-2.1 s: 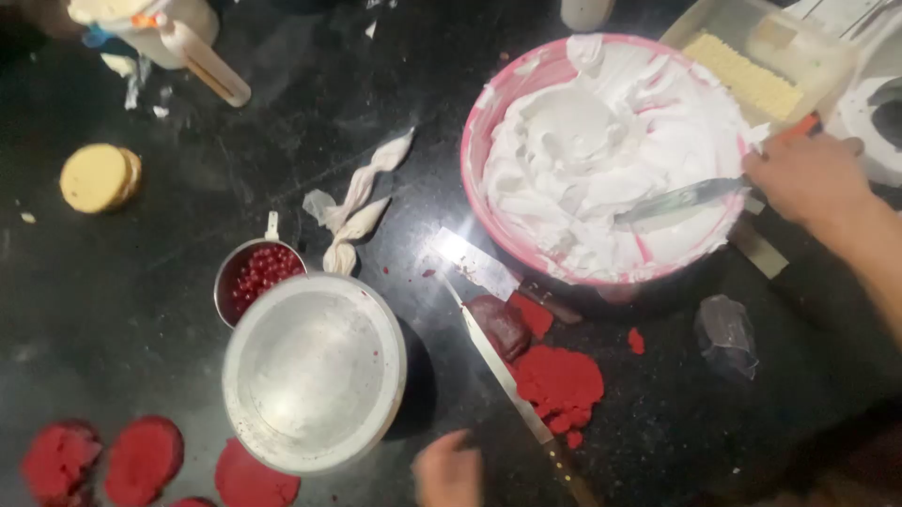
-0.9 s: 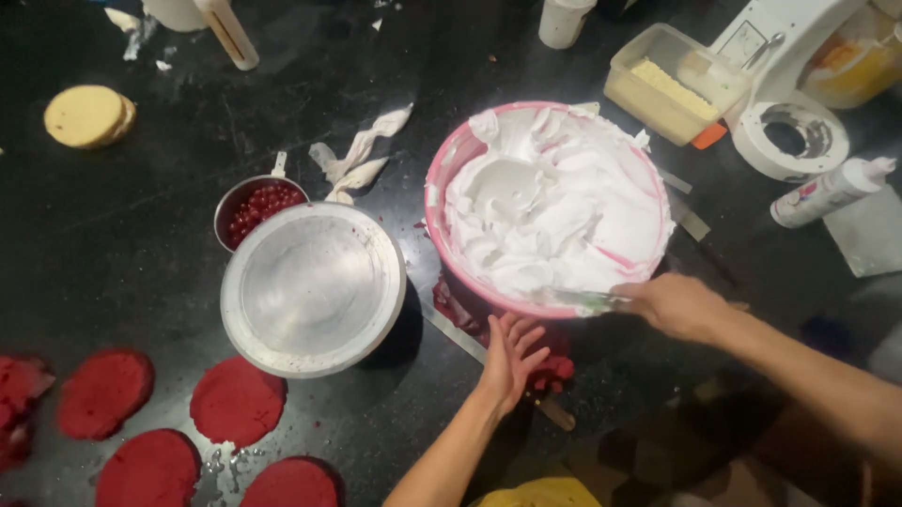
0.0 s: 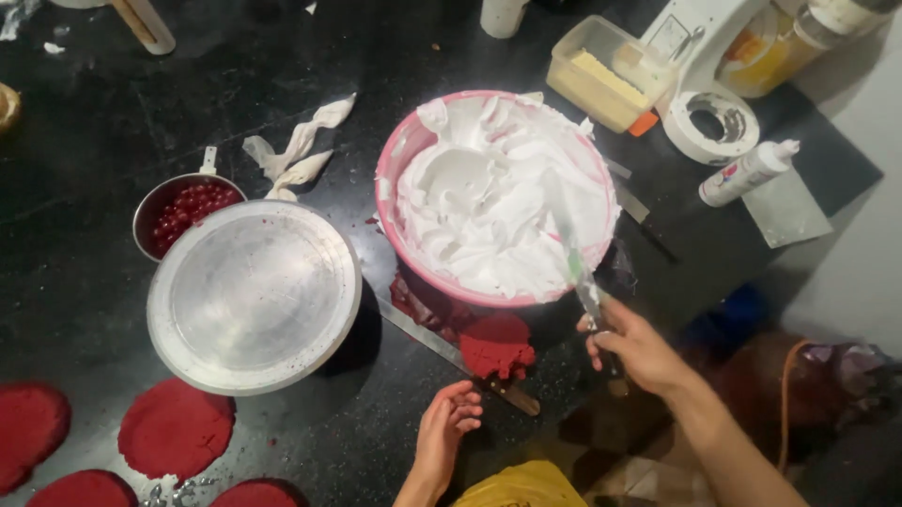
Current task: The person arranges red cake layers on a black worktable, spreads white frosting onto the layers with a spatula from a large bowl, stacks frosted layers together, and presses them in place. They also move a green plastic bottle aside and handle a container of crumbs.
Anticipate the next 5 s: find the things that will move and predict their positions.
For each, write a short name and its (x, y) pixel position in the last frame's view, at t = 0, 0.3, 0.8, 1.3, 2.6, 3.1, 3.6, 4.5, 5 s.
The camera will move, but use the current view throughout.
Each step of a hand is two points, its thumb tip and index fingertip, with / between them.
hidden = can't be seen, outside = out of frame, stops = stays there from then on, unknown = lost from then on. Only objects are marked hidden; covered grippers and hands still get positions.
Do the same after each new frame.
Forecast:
long metal frosting spatula: (584, 284) (577, 315) (597, 289) (724, 309) (656, 237) (595, 214) (531, 326) (596, 237) (576, 264)
left hand: (447, 398)/(468, 387) (464, 410)/(479, 398) (590, 443)/(586, 412) (634, 274)/(623, 242) (622, 447)/(587, 410) unknown
right hand: (592, 336)/(582, 302) (595, 378)/(591, 338) (631, 337)/(621, 345) (733, 374)/(721, 365) (683, 252)/(673, 241) (613, 215)/(593, 218) (571, 343)/(561, 337) (621, 245)/(612, 236) (600, 260)/(582, 255)

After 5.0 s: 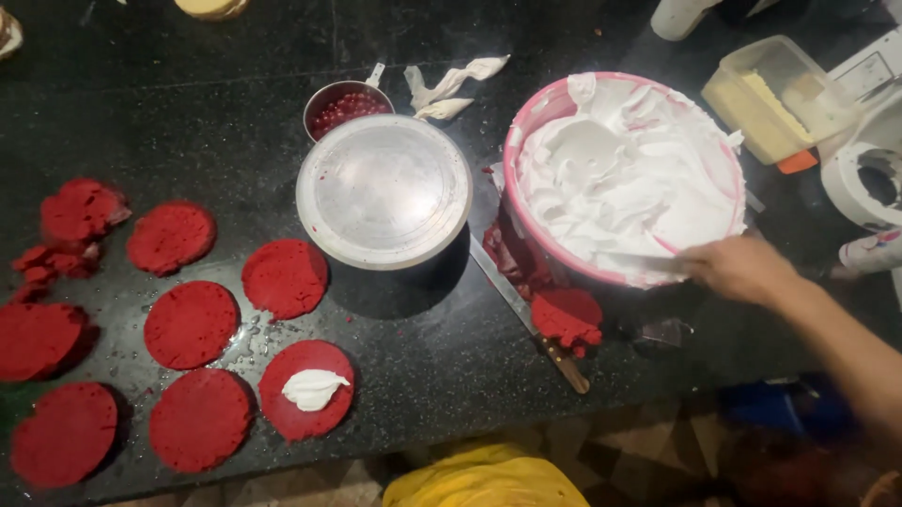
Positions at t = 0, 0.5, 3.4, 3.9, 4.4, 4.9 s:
long metal frosting spatula: (669, 263) (568, 283) (298, 344) (651, 264) (624, 255) (354, 427)
right hand: (698, 266)/(680, 257) (588, 319)/(586, 326) (327, 367)/(319, 347) (662, 270)/(656, 258) (630, 278)/(631, 270) (373, 448)/(355, 422)

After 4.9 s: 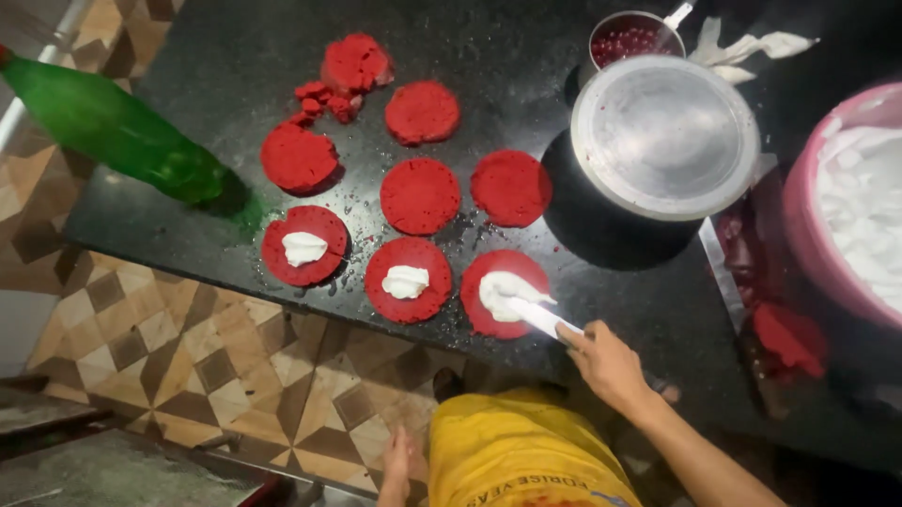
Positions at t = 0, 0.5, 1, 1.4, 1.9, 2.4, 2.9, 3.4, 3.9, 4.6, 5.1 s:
long metal frosting spatula: (561, 330) (545, 341) (560, 316) (546, 321) (516, 323) (543, 338) (553, 324) (443, 328) (431, 315) (424, 327) (447, 326)
left hand: (401, 421)/(410, 432) (385, 430)/(393, 436) (413, 440)/(425, 450) (411, 438)/(422, 447) (401, 423)/(409, 433) (348, 411)/(356, 418) (369, 424)/(372, 426) (319, 385)/(325, 393) (271, 364)/(271, 371) (277, 364)/(277, 376) (276, 362)/(282, 368)
right hand: (575, 356)/(564, 326) (560, 355)/(547, 337) (570, 339)/(556, 318) (575, 342)/(565, 319) (536, 343)/(531, 326) (555, 354)/(544, 331) (562, 352)/(560, 328) (453, 353)/(446, 322) (424, 347)/(424, 323) (426, 354)/(428, 330) (433, 361)/(444, 350)

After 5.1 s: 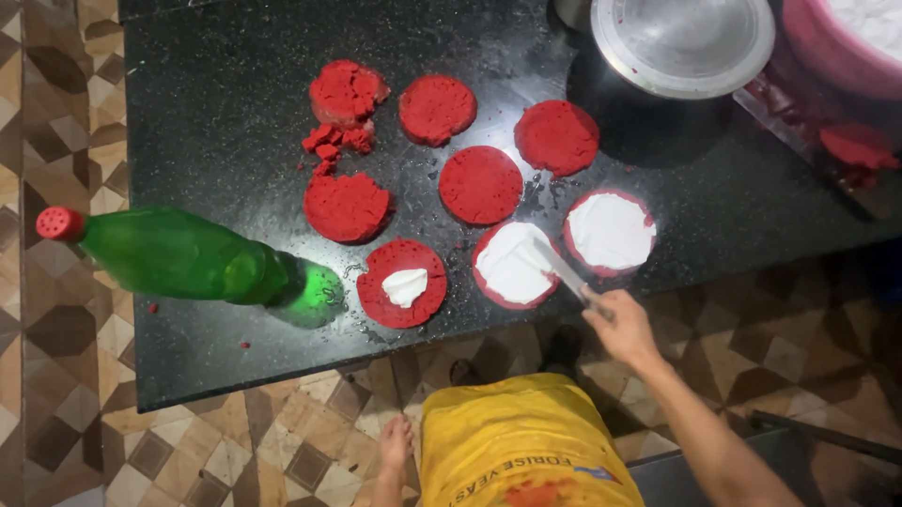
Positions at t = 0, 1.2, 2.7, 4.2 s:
long metal frosting spatula: (575, 282) (559, 316) (440, 302) (451, 293)
left hand: (401, 411)/(408, 413) (406, 417)/(411, 422) (321, 409)/(329, 408) (328, 409)/(334, 408)
right hand: (581, 319)/(584, 304) (588, 330)/(568, 310) (447, 333)/(439, 311) (459, 314)/(454, 294)

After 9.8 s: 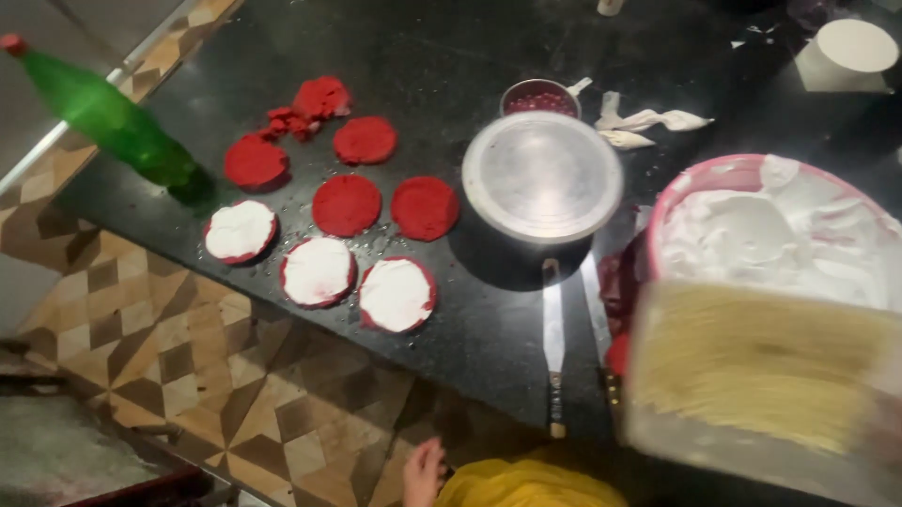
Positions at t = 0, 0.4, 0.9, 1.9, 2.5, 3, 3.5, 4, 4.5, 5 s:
clear plastic container of yellow crumbs: (768, 387) (477, 385) (448, 330) (364, 263) stops
left hand: (436, 442)/(438, 435) (448, 441)/(426, 410) (459, 393)/(441, 363) (237, 352)/(251, 348) (208, 330)/(223, 328) (200, 327)/(215, 324) (184, 304)/(199, 301) (205, 180)/(209, 177) (244, 164)/(239, 154) (242, 164)/(240, 160)
right hand: (854, 409)/(834, 412) (529, 305)/(532, 309) (477, 378)/(473, 347) (403, 288)/(408, 290) (315, 260)/(320, 260) (229, 221)/(233, 220) (223, 220)/(222, 219) (217, 244)/(221, 243) (272, 186)/(290, 181) (272, 175)/(289, 172)

